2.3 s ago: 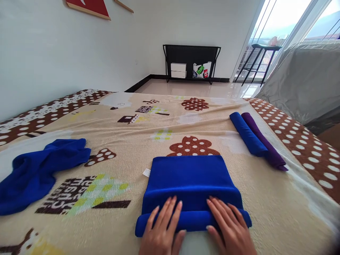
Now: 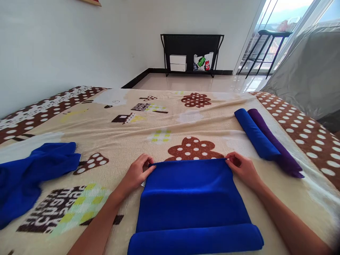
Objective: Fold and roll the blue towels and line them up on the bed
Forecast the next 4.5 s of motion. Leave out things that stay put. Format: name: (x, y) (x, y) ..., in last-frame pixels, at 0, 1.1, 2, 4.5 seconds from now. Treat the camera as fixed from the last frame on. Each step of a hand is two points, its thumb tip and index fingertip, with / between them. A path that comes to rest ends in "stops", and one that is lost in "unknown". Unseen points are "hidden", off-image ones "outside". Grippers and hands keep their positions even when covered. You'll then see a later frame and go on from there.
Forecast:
blue towel: (192, 205) (192, 205) (192, 206) (190, 216)
left hand: (156, 165)/(153, 166) (181, 196)/(186, 167) (159, 168)/(165, 157) outside/(185, 246)
right hand: (226, 161)/(226, 160) (201, 196)/(191, 172) (217, 170)/(213, 154) outside/(210, 246)

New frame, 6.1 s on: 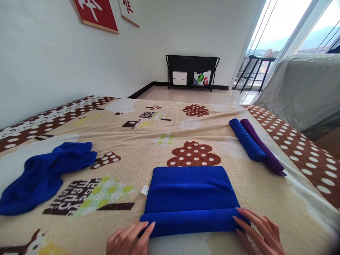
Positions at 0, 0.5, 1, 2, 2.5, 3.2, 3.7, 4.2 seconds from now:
blue towel: (192, 200) (191, 198) (190, 214) (189, 202) (189, 207) (189, 204) (190, 207) (189, 204)
right hand: (242, 231)/(234, 217) (240, 222)/(230, 208) (242, 230)/(229, 214) (195, 207)/(191, 194) (218, 201)/(218, 183) (235, 218)/(223, 202) (219, 218)/(208, 198) (220, 214)/(215, 194)

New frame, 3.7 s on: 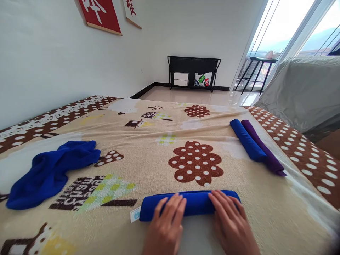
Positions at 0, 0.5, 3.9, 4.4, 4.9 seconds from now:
blue towel: (191, 203) (190, 202) (259, 137) stops
blue towel: (52, 169) (52, 169) (52, 168) (150, 181) (194, 172)
left hand: (175, 215)/(184, 199) (166, 212)/(169, 193) (67, 176)/(60, 176) (175, 186)/(177, 172) (205, 175)/(203, 177)
right hand: (219, 215)/(209, 196) (221, 212)/(216, 192) unknown

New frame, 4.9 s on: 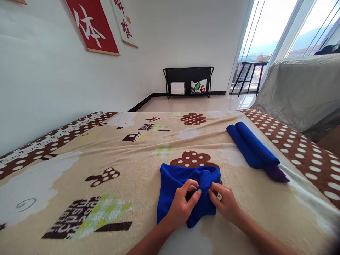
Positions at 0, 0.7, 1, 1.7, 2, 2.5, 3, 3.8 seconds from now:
blue towel: (187, 188) (188, 188) (189, 188) (193, 190) (196, 191) (198, 189) (199, 187) (198, 180)
left hand: (201, 191)/(199, 192) (203, 196)/(202, 203) (203, 195)/(201, 203) (196, 185)/(193, 195) (191, 181)/(190, 189) (185, 174)/(185, 181) (175, 187)/(181, 173) (152, 172)/(154, 162)
right hand: (208, 190)/(216, 200) (209, 199)/(217, 205) (211, 199)/(219, 203) (217, 188)/(220, 192) (221, 179)/(220, 183) (223, 169)/(221, 168) (230, 171)/(227, 165) (247, 160)/(247, 157)

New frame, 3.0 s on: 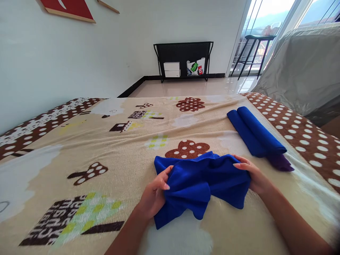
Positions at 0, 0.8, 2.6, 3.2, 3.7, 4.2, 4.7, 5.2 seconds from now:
blue towel: (198, 184) (195, 175) hidden hidden (177, 206) (175, 199) (167, 189) (168, 191)
left hand: (170, 187)/(176, 168) (142, 169)/(144, 156) unknown
right hand: (233, 164)/(228, 157) (250, 150)/(250, 146) unknown

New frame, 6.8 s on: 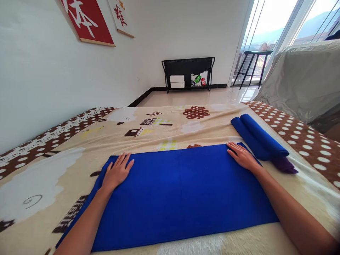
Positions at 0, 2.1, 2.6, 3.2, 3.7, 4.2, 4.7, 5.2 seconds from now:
blue towel: (178, 193) hidden hidden (180, 191) (180, 191) (185, 191) stops

